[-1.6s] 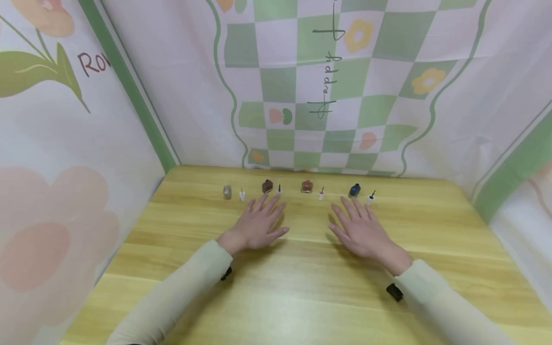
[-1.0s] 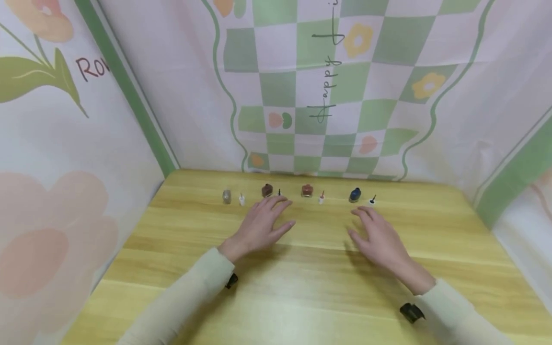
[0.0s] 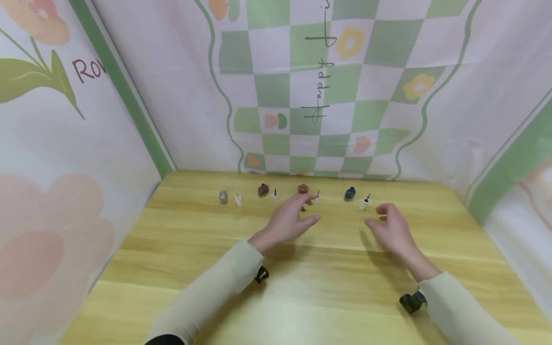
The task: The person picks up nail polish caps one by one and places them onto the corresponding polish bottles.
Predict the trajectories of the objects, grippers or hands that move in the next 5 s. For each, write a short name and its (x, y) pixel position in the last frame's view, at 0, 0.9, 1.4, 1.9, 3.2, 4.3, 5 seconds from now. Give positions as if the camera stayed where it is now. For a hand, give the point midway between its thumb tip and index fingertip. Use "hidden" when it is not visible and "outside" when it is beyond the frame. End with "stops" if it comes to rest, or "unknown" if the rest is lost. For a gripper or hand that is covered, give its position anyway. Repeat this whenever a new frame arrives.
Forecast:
white cap with dark blue brush: (365, 203) (365, 203) (365, 203) (365, 203) (366, 203) (368, 202) (376, 205)
left hand: (329, 206) (355, 199) (356, 196) (358, 194) unknown

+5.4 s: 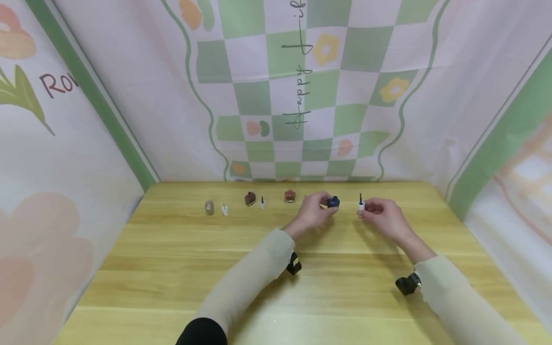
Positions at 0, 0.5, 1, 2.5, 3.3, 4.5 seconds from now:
dark blue nail polish bottle: (333, 202) (330, 207) (321, 209) (309, 212) (308, 214) (308, 217)
white cap with dark blue brush: (361, 206) (361, 209) (357, 209) (353, 207) (346, 207) (339, 207)
left hand: (348, 206) (345, 212) (336, 215) (324, 216) (321, 219) (321, 221)
right hand: (370, 209) (370, 211) (366, 212) (363, 208) (359, 208) (352, 207)

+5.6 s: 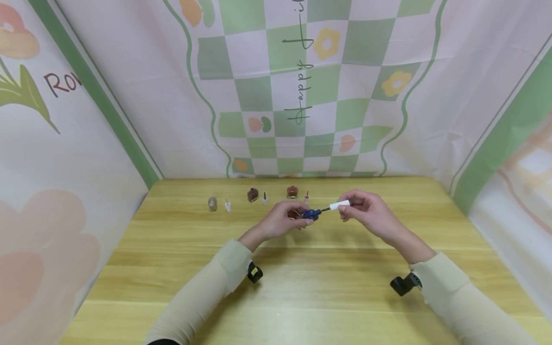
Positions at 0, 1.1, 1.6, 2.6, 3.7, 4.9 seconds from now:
white cap with dark blue brush: (338, 205) (334, 208) (332, 209) (328, 213) stops
right hand: (350, 206) (346, 208) stops

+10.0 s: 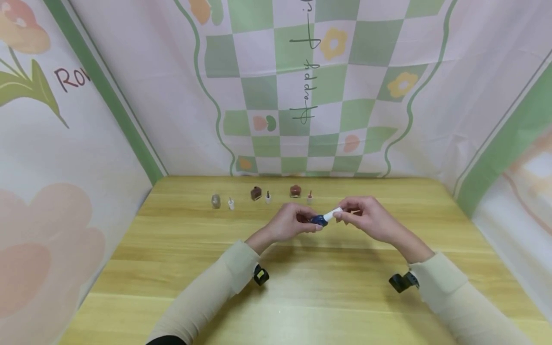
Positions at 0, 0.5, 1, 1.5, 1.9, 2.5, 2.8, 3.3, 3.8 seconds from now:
dark blue nail polish bottle: (319, 220) (322, 220) (325, 220) (328, 220) (333, 215) (343, 208) (344, 204) stops
white cap with dark blue brush: (332, 214) (333, 211) (333, 209) (335, 209) (340, 204) (348, 197) (350, 194) stops
left hand: (333, 226) (336, 225) (338, 225) (341, 223) (346, 218) (354, 209) (356, 206) stops
right hand: (347, 215) (346, 212) (345, 210) (347, 208) (352, 204) (360, 196) (361, 194) stops

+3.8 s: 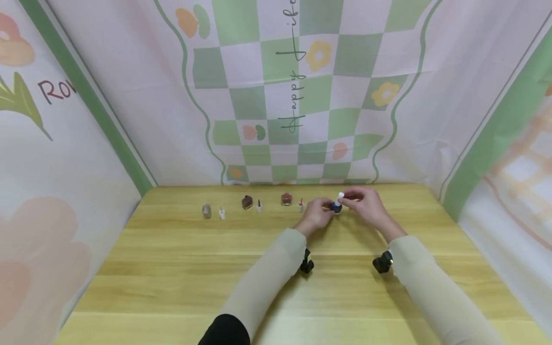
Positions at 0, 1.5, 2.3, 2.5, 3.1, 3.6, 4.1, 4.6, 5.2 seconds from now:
left hand: (346, 208) (340, 211) (321, 216) (314, 216) (297, 211) (293, 203) (295, 199) stops
right hand: (351, 197) (358, 201) (350, 208) (345, 210) (331, 209) (322, 205) (314, 205) stops

